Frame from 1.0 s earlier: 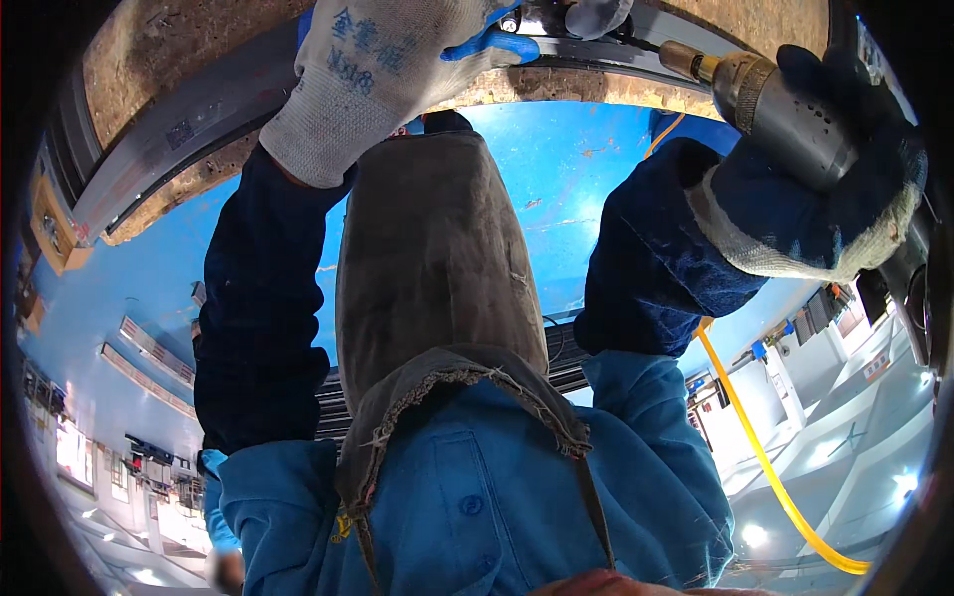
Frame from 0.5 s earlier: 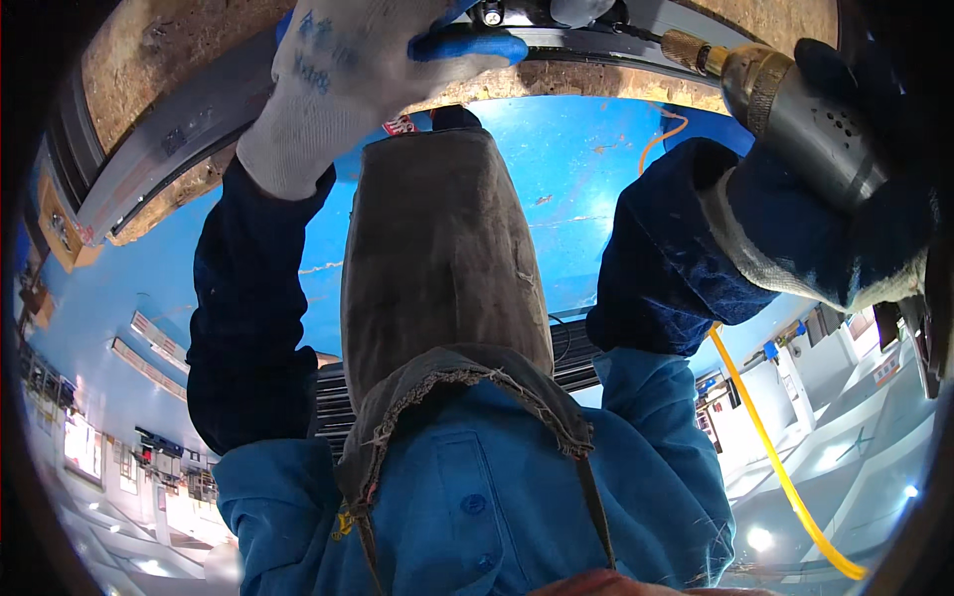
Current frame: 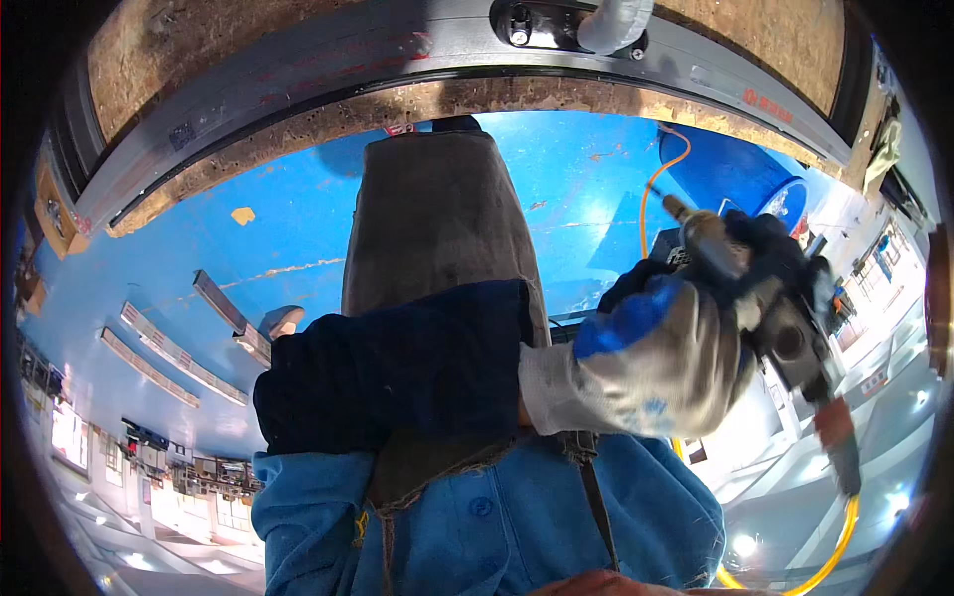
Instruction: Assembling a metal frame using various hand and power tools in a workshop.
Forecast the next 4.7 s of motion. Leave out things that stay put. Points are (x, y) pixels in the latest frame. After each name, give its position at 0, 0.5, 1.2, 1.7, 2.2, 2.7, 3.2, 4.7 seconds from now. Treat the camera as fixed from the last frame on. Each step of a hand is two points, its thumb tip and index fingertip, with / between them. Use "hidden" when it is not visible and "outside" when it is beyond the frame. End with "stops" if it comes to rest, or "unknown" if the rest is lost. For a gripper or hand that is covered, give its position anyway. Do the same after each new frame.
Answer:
silver pneumatic drill with yellow air hose: (753, 298) (639, 231) (742, 263) (785, 235) (811, 216) (819, 222) (828, 251) (813, 259)
left hand: (708, 353)/(706, 328) (619, 279)/(630, 237) (517, 70)/outside (572, 89)/(591, 2) (567, 78)/(605, 12) (553, 80)/(585, 22) (557, 78)/(596, 24) (499, 67)/outside
right hand: (714, 232)/(714, 199) (630, 224)/(647, 202) (807, 304)/(817, 248) (822, 313)/(838, 269) (856, 299)/(874, 220) (882, 296)/(866, 149) (872, 274)/(876, 173) (863, 332)/(882, 283)

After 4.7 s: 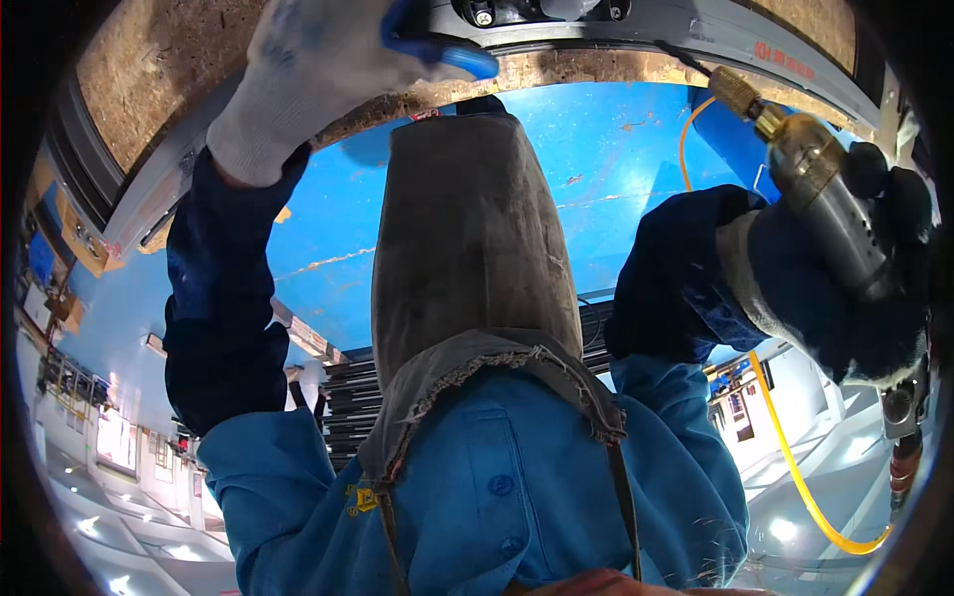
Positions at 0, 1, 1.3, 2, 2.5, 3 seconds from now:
silver pneumatic drill with yellow air hose: (845, 235) (763, 196) (729, 227) (647, 222) (794, 256) (749, 185)
left hand: (486, 48)/outside (463, 12)/outside (453, 34)/outside (469, 58)/outside (461, 58)/outside (387, 45)/outside
right hand: (899, 326)/(920, 268) (796, 362)/(894, 267) unknown

